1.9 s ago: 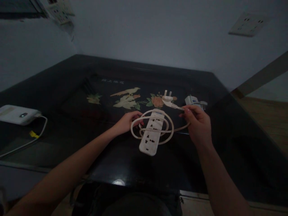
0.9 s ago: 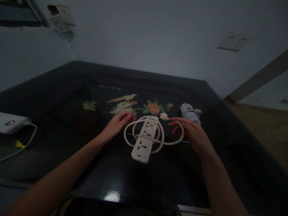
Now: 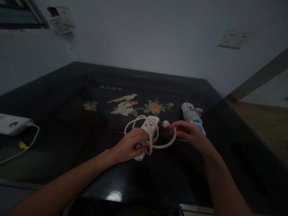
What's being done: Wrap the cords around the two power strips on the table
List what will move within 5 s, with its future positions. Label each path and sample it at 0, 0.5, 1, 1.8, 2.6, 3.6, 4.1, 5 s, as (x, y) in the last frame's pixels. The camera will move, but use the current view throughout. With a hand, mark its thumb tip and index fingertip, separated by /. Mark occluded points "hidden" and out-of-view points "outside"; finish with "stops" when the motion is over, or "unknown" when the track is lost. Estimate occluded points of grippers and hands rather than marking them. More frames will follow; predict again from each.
white power strip with cream cord: (147, 134) (146, 132) (149, 127) (147, 133) (153, 127) (142, 135) stops
left hand: (148, 146)/(152, 142) (145, 143)/(151, 136) (155, 139)/(154, 139) (151, 125)/(149, 128) (153, 134)/(153, 131) (143, 128)/(144, 127) (127, 112)/(131, 110) (118, 104)/(117, 101)
right hand: (172, 132)/(169, 129) (166, 134)/(170, 141) (161, 135)/(164, 142) (169, 150)/(166, 142) (169, 145)/(167, 135) (157, 136)/(155, 125) (159, 134)/(157, 125) (160, 132)/(156, 127)

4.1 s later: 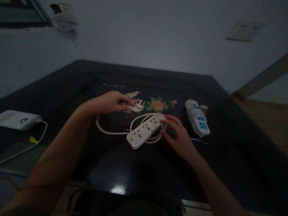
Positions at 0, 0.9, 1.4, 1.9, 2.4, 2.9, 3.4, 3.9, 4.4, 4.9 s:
white power strip with cream cord: (144, 131) (144, 131) (144, 131) (145, 131) (149, 125) (149, 118) (149, 122) stops
left hand: (130, 109)/(133, 107) (121, 101)/(120, 98) (123, 104)/(123, 103) (138, 143)/(138, 125) (137, 137)/(149, 121) (141, 122)/(147, 113) (136, 128)/(148, 114) (134, 127)/(145, 114) (137, 118)/(142, 107) (122, 130)/(122, 131)
right hand: (162, 131)/(160, 122) (163, 129)/(158, 124) (167, 127)/(160, 122) (164, 129)/(160, 113) (161, 128)/(158, 114) (161, 131)/(159, 115) (163, 129)/(159, 119) (167, 129)/(160, 115) (174, 122)/(171, 110) (175, 129)/(172, 128)

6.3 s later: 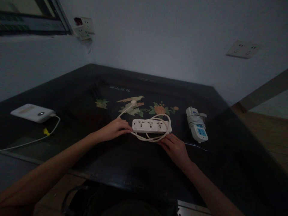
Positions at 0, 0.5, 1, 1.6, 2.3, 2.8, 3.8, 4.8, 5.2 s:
left hand: (130, 132)/(133, 133) (132, 134)/(134, 133) (131, 137)/(130, 136) (134, 139)/(134, 140) (125, 137)/(125, 139) (126, 139)/(123, 141) (143, 137)/(141, 135) (115, 125)/(116, 123) (108, 134)/(116, 127)
right hand: (160, 142)/(159, 142) (153, 140)/(154, 142) (154, 142)/(154, 143) (156, 142)/(156, 142) (157, 142)/(156, 141) (157, 142)/(158, 142) (154, 147)/(154, 143) (155, 144)/(155, 139) (157, 141)/(156, 140)

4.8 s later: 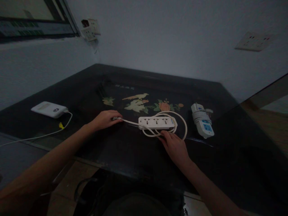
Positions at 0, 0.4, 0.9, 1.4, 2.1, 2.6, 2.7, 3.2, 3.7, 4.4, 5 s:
left hand: (122, 120)/(122, 119) (116, 128)/(123, 121) (127, 124)/(136, 126) (142, 133)/(150, 134) (136, 137)/(142, 133) (142, 134)/(146, 132) (144, 138)/(148, 133) (142, 136)/(151, 132) (142, 137)/(148, 135) (152, 143)/(156, 119) (147, 135)/(156, 120)
right hand: (160, 138)/(161, 134) (162, 136)/(161, 135) (163, 134)/(158, 131) (156, 138)/(155, 135) (157, 150)/(156, 151) (150, 147)/(148, 143) (152, 148)/(149, 143) (157, 147)/(152, 147) (168, 169)/(160, 168) (216, 155)/(208, 144) (175, 171)/(165, 167)

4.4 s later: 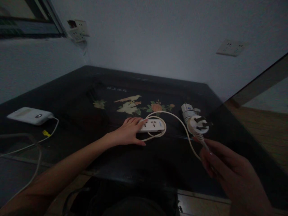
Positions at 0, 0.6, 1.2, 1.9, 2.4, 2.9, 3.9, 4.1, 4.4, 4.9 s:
white power strip with cream cord: (148, 125) (149, 125) (144, 125) (144, 125) (142, 129) (138, 115) (127, 96) (133, 93) (132, 91) (148, 76)
left hand: (144, 145)/(148, 120) (139, 137)/(148, 121) (136, 134)/(144, 120) (137, 135)/(143, 119) (131, 133)/(142, 120) (128, 123)/(135, 109) (123, 108)/(120, 92) (133, 105)/(131, 94) (133, 90)/(137, 93) (142, 75)/(152, 84)
right hand: (202, 152)/(195, 142) (167, 171)/(158, 168) (160, 160)/(150, 159) (174, 147)/(164, 143) (153, 114)/(148, 109) (150, 120)/(149, 114) (120, 125)/(120, 116) (123, 118)/(122, 116) (130, 103)/(130, 104) (170, 74)/(165, 80)

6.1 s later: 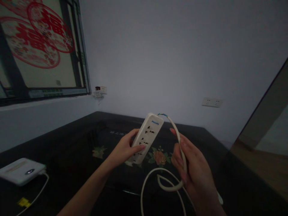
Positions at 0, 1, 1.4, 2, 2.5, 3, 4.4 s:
white power strip with cream cord: (146, 139) (153, 145) (153, 149) (156, 156) (165, 143) (166, 149) (160, 158)
left hand: (146, 146)/(145, 134) (154, 148)/(155, 134) (158, 153)/(156, 137) (159, 171)/(160, 146) (155, 156)/(154, 140) (152, 152)/(150, 136) (154, 159)/(153, 144)
right hand: (177, 139)/(170, 131) (155, 152)/(163, 136) (158, 156)/(161, 138) (169, 143)/(168, 134) (179, 138)/(182, 130) (186, 151)/(185, 137) (164, 168)/(165, 156)

